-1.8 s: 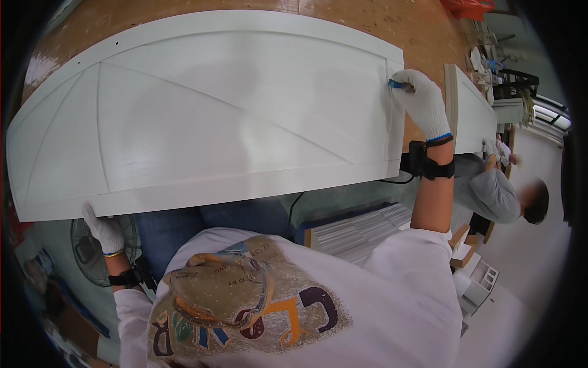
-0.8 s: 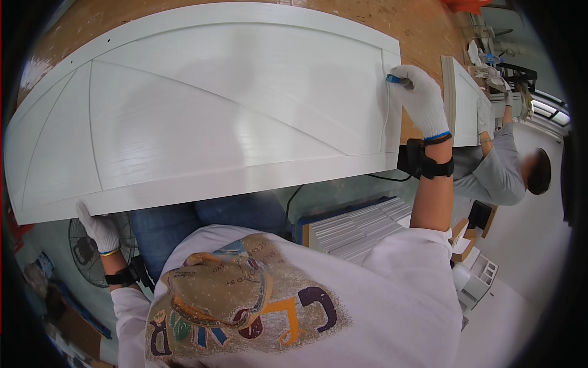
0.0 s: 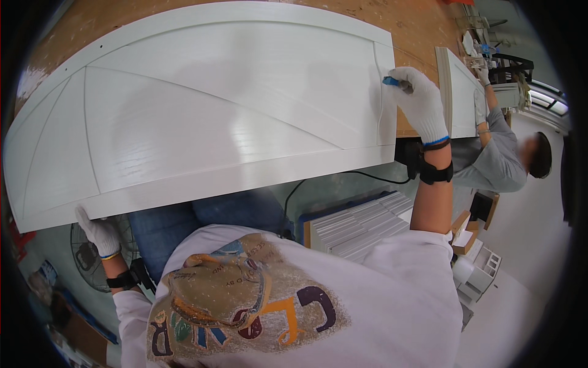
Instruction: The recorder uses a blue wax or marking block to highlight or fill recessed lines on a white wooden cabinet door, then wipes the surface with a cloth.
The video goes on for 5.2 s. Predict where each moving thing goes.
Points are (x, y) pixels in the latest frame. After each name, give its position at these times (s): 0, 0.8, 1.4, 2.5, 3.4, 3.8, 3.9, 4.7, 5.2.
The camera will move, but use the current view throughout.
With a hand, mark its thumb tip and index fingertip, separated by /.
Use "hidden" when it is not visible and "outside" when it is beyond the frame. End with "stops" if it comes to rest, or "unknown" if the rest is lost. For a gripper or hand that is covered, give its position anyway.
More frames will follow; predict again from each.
small blue scraper block: (392, 82) (388, 82) (392, 91) (390, 109) (390, 106) (391, 126) (390, 117) (385, 146) (392, 127)
right hand: (394, 88)/(394, 75) (390, 85)/(388, 76) (394, 95)/(394, 83) (393, 114)/(393, 103) (394, 113)/(393, 102) (391, 132)/(393, 120) (390, 125)/(392, 114) (387, 148)/(387, 140) (392, 134)/(395, 122)

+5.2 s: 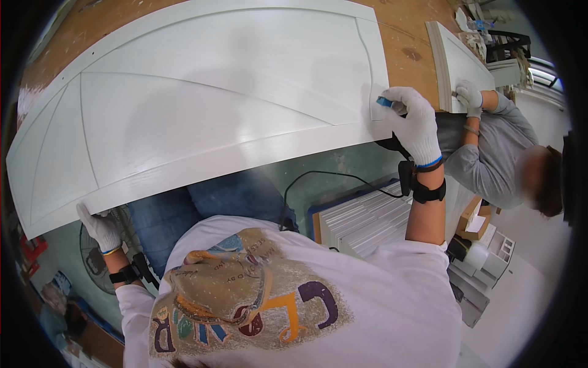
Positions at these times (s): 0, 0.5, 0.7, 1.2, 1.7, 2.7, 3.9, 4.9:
small blue scraper block: (385, 102) (380, 90) (381, 96) (380, 103) (381, 107) (380, 64) (364, 17) (386, 90)
right hand: (386, 110)/(388, 97) (383, 96)/(381, 83) (384, 101)/(382, 90) (383, 108)/(383, 96) (384, 111)/(383, 99) (383, 71)/(382, 61) (365, 20)/(364, 11) (389, 95)/(389, 84)

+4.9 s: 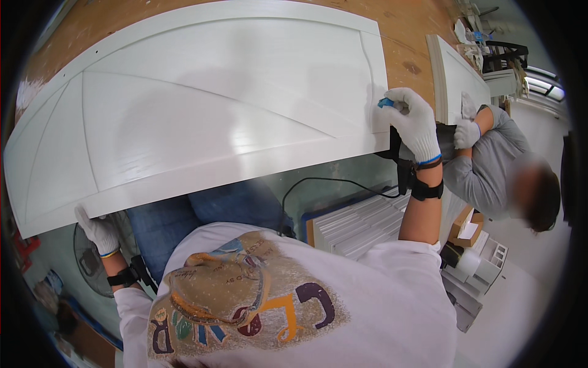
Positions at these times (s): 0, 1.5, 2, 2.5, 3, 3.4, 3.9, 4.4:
white wooden cabinet door: (188, 109) (184, 105) (142, 111) (156, 88) (156, 88) (156, 88) (146, 78) (142, 76)
small blue scraper block: (386, 103) (345, 128) (221, 113) (126, 147) (116, 215) (135, 226) (107, 201) (103, 199)
left hand: (78, 206)/(86, 206) (75, 205)/(93, 216) (115, 203)/(129, 215) (124, 217)/(129, 223) (127, 227)/(115, 182) (136, 227)/(142, 216) (102, 208)/(110, 193) (97, 203)/(106, 191)
right hand: (388, 108)/(389, 97) (348, 131)/(352, 121) (234, 120)/(233, 95) (124, 159)/(128, 120) (118, 224)/(112, 172) (303, 96)/(302, 72) (371, 44)/(364, 35) (367, 48)/(364, 41)

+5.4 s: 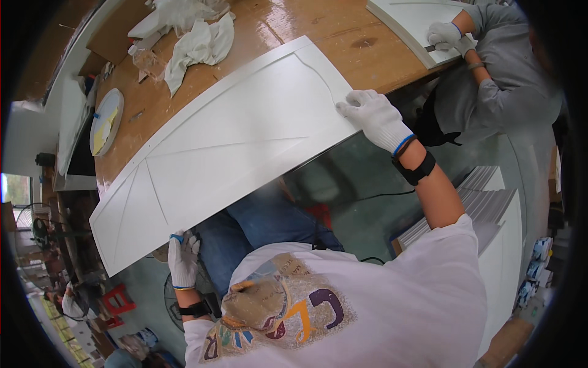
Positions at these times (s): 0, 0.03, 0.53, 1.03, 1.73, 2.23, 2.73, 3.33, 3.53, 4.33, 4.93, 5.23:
white wooden cabinet door: (202, 161) (203, 161) (205, 159) (205, 159) (205, 159) (206, 168) (205, 169) (205, 173) (201, 170) (161, 190) (151, 161) (174, 150)
small blue scraper block: (176, 237) (177, 238) (211, 244) (224, 248) (174, 221) (131, 221) (215, 251) (205, 236) (198, 230) (200, 193) (222, 169) (213, 196)
left hand: (172, 239)/(181, 232) (173, 240)/(182, 233) (220, 253)/(218, 232) (236, 256)/(233, 233) (174, 250)/(184, 248) (157, 248)/(170, 247) (146, 245)/(157, 252) (142, 256)/(153, 265) (138, 264)/(148, 263) (88, 259)/(88, 250) (69, 273)/(72, 263) (72, 278)/(75, 269)
right hand: (351, 112)/(345, 104) (353, 114)/(348, 106) (281, 216)/(272, 214) (229, 250)/(228, 249) (179, 224)/(177, 210) (132, 221)/(135, 210) (212, 249)/(214, 240) (202, 237)/(195, 213) (193, 233)/(189, 218) (180, 195)/(183, 149) (215, 166)/(211, 158) (219, 193)/(210, 182)

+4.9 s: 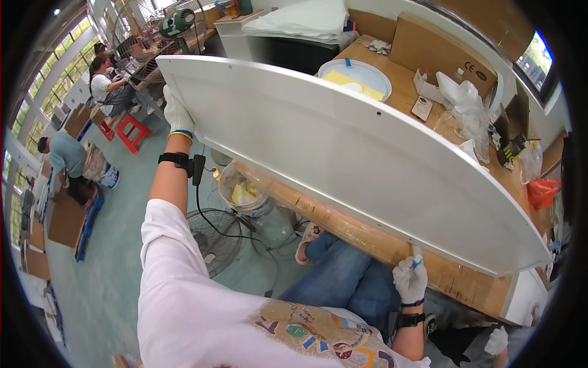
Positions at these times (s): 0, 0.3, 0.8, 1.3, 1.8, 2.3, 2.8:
white wooden cabinet door: (340, 152) (370, 177) (387, 206) (366, 208) (352, 196) (341, 192) (332, 192)
small blue scraper block: (416, 262) (400, 271) (391, 295) (437, 250) (371, 108) (365, 85) (360, 81)
left hand: (165, 88)/(177, 86) (156, 91)/(168, 90) (201, 89)/(203, 104) (241, 103)/(229, 110) (292, 170)/(288, 154) (295, 173)/(289, 157) (295, 175)/(289, 156)
right hand: (420, 259)/(415, 245) (410, 278)/(405, 260) (397, 299)/(394, 275) (437, 253)/(439, 245) (373, 107)/(373, 104) (365, 86)/(368, 81) (362, 82)/(364, 79)

